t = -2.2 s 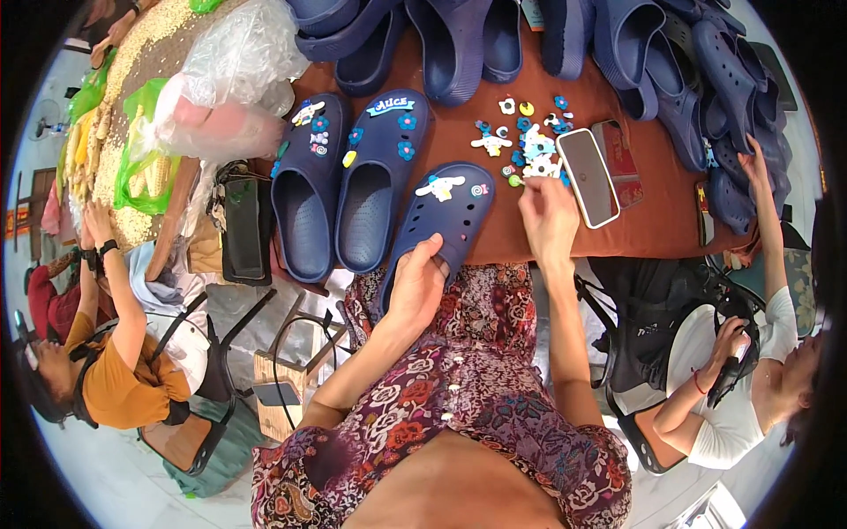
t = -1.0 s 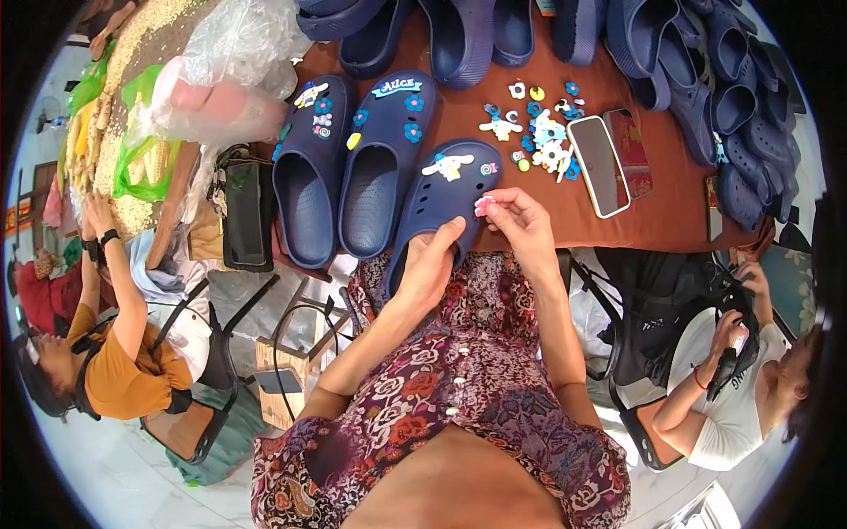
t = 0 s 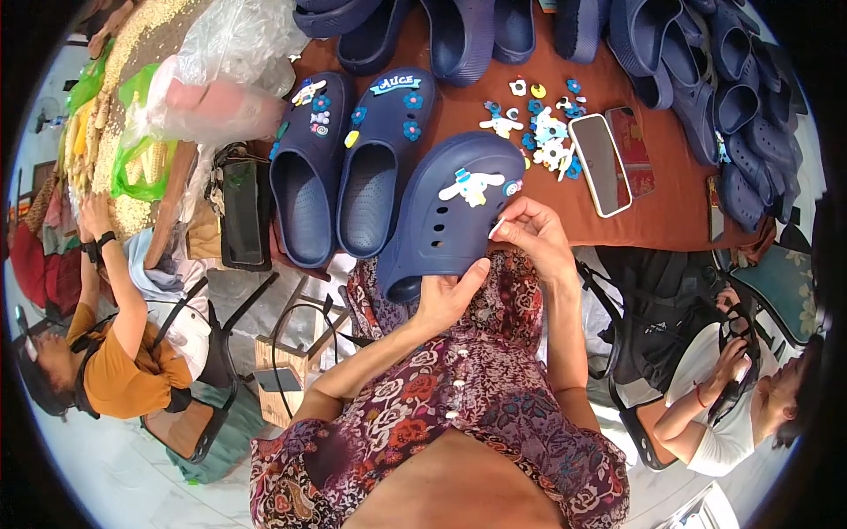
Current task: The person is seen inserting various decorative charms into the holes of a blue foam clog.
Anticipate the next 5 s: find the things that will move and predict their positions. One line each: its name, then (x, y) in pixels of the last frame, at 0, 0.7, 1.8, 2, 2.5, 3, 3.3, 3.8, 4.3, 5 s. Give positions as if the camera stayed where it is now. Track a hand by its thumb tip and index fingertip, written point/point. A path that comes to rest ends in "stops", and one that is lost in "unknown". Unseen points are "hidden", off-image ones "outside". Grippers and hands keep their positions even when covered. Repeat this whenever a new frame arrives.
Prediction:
navy foam clog: (450, 212) (450, 202) (464, 203) (459, 209) (449, 218) (446, 218) (444, 218) (443, 221) (443, 216) (470, 177)
pink flower-shaped charm: (498, 227) (483, 204) (496, 208) (495, 208) hidden hidden hidden hidden hidden (505, 180)
round green charm: (527, 163) (527, 163) (524, 173) (539, 180) (481, 219) (481, 222) (482, 221) (480, 222) (476, 210) (450, 169)
left hand: (483, 262)/(476, 234) (474, 241)/(473, 217) (437, 225)/(447, 218) (439, 225)/(449, 215) (472, 246)/(474, 225) (478, 251)/(472, 223) (482, 252)/(474, 224) (482, 261)/(478, 236) (483, 251)/(479, 225) (439, 197)/(451, 188)
right hand: (500, 227)/(502, 221) (488, 204)/(493, 205) (521, 177)/(534, 171) (531, 180)/(544, 181) (483, 222)/(489, 212) (487, 221)/(486, 210) (486, 219)/(488, 209) (483, 223)/(490, 216) (477, 211)/(483, 208) (470, 271)/(493, 232)

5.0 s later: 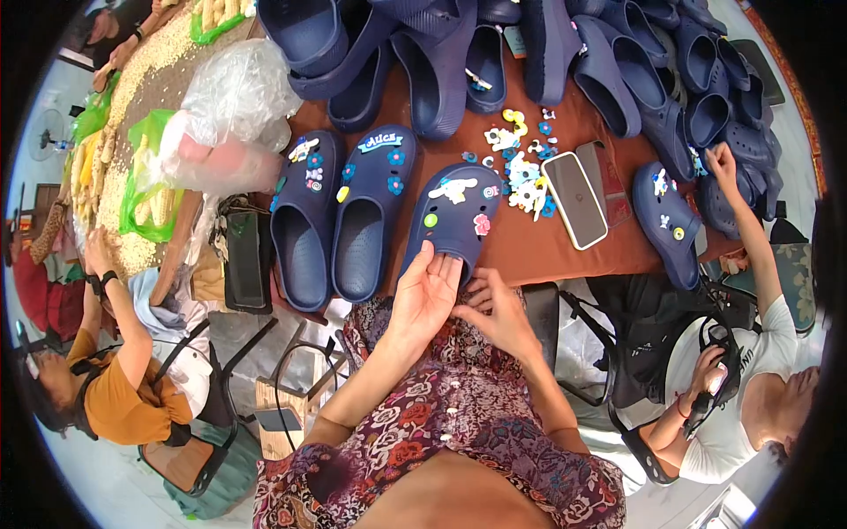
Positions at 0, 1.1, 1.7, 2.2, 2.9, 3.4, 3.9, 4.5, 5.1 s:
navy foam clog: (450, 225) (445, 221) (437, 235) (437, 239) (450, 204) (551, 85) (547, 7) (537, 41) (533, 53)
pink flower-shaped charm: (482, 225) (469, 215) hidden hidden (484, 203) (598, 55) outside (578, 32) (575, 49)
round green charm: (430, 220) (417, 217) (443, 221) (450, 229) (432, 203) (548, 41) outside (537, 10) (538, 20)
small round pale charm: hidden (494, 208) (448, 237) (451, 243) (431, 216) (550, 52) outside (533, 14) (532, 23)
left hand: (423, 245)/(434, 236) (410, 243)/(421, 239) (438, 254)/(451, 243) (447, 259)/(456, 244) (414, 235)/(428, 226) (447, 254)/(458, 231) (358, 253)/(360, 235) (364, 250)/(366, 233) (393, 239)/(398, 222)
right hand: (456, 310)/(476, 273) (500, 206)/(505, 202) (458, 231)/(456, 226) (458, 242)/(466, 235) (443, 292)/(463, 266) (555, 139)/(560, 130) (547, 38)/(571, 32) (535, 62)/(563, 57) (605, 77)/(616, 67)

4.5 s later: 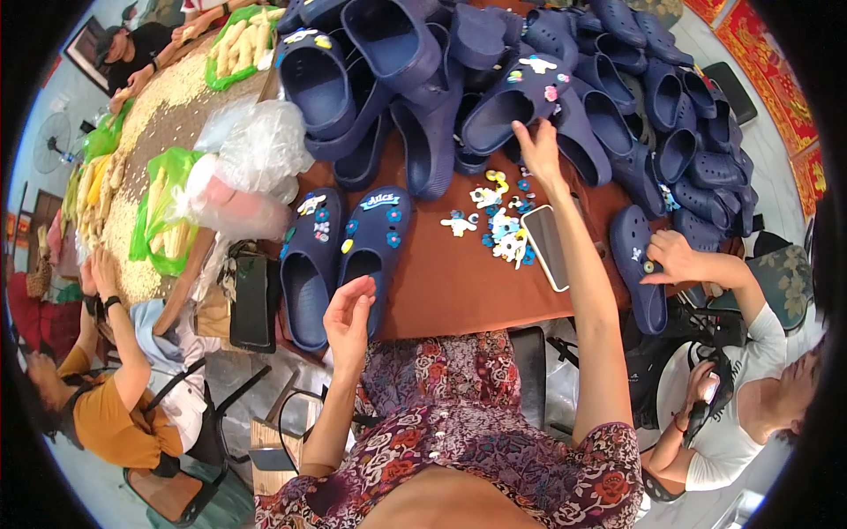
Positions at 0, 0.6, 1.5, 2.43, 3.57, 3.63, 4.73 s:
navy foam clog: (619, 142) (619, 142) (613, 117) (472, 281) (436, 298) (437, 297) hidden
pink flower-shaped charm: (551, 93) (549, 112) stops
left hand: (365, 295)/(366, 280) (390, 285)/(395, 271) (384, 281)/(387, 267) (447, 325)/(421, 281) (406, 326)/(399, 289) (405, 324)/(399, 287) unknown
right hand: (514, 124)/(539, 116) (578, 130)/(587, 119) (607, 137)/(611, 127) (478, 361)/(484, 352) (463, 227)/(457, 208) (463, 227)/(458, 209) (469, 230)/(467, 219)

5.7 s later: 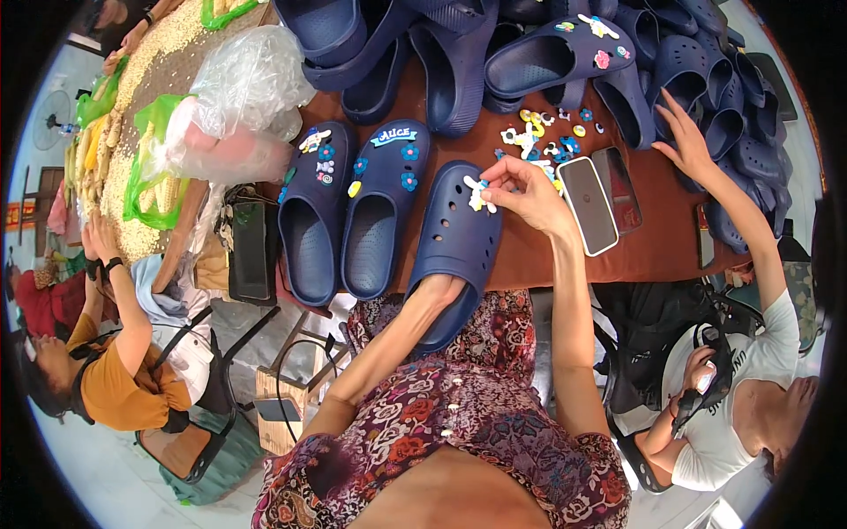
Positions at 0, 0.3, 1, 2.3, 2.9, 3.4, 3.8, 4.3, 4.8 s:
white cartoon puppy charm: (479, 194) (481, 199) (463, 185) stops
right hand: (484, 195)/(484, 180) (487, 199)/(488, 171) (474, 180)/(475, 164) (494, 227)/(492, 217) (487, 228)/(485, 220) (483, 224)/(487, 223) (501, 218)/(504, 211) (513, 199)/(525, 182) (518, 199)/(522, 194)

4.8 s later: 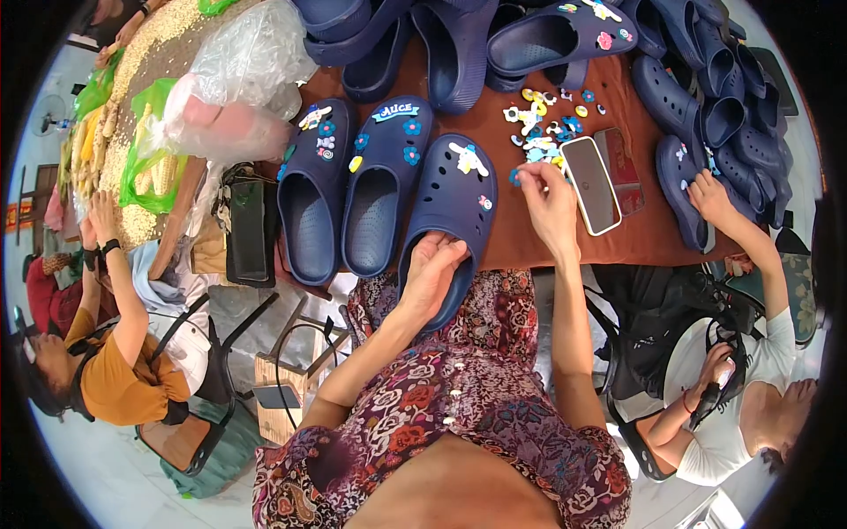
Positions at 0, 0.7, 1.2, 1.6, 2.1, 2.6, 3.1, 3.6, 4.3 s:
navy foam clog: (450, 222) (449, 222) (449, 220) (450, 220) (450, 218) (470, 222) (466, 221) stops
white cartoon puppy charm: (468, 159) (470, 159) (472, 158) (471, 157) (471, 156) (486, 159) (488, 159) hidden hidden
small pink and blue charm: (484, 202) (487, 202) (486, 202) (488, 202) (485, 198) (505, 200) (504, 203) (506, 205) (509, 216)
blue flower charm: (516, 176) (484, 228) (481, 226) (481, 226) (480, 222) (502, 224) (498, 225) (500, 229) (504, 242)
white heart charm: hidden hidden hidden hidden hidden hidden (523, 135) (479, 164) (495, 179)
left hand: (461, 244)/(463, 220) (471, 242)/(474, 227) (484, 244)/(476, 222) (483, 245)/(479, 225) (482, 244)/(481, 224) (475, 242)/(475, 220) (460, 222)/(466, 204) (458, 207)/(471, 192) (486, 217)/(495, 202)
right hand: (522, 176)/(526, 171) (488, 223)/(485, 219) (488, 226)/(491, 220) (488, 234)/(486, 220) (480, 232)/(483, 213) (530, 161)/(534, 151) (521, 138)/(524, 130) (490, 163)/(484, 153) (499, 179)/(500, 172)

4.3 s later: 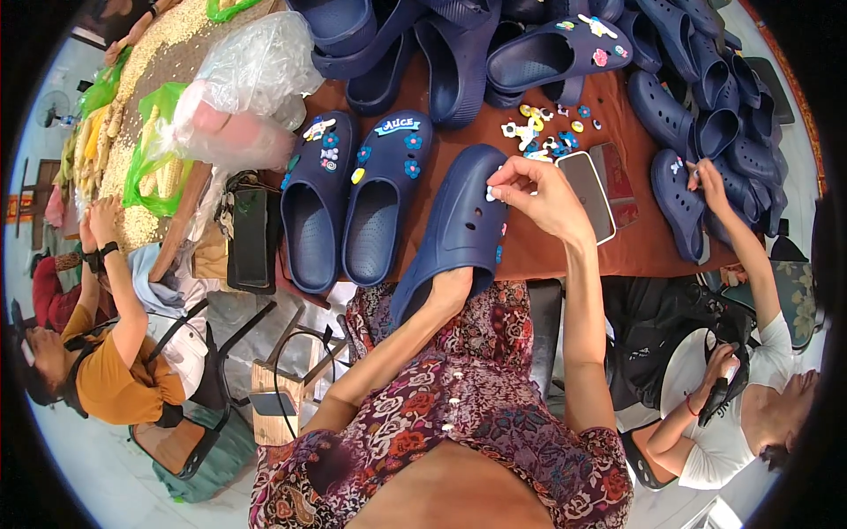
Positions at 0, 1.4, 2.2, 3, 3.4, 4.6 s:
white heart charm: (491, 193) (470, 183) (466, 193) (476, 186) (486, 187) (494, 186)
yellow multicolored charm: hidden hidden (521, 133) (512, 165) (476, 220) (472, 217)
left hand: (482, 230)/(491, 216) (463, 226)/(473, 209) (434, 245)/(458, 229) (446, 232)/(460, 220) (458, 238)/(471, 223) (466, 230)/(465, 213)
right hand: (495, 194)/(496, 187) (472, 187)/(492, 149) (505, 140)/(517, 123) (515, 169)/(507, 165) (482, 217)/(480, 213) (485, 220)/(478, 209)

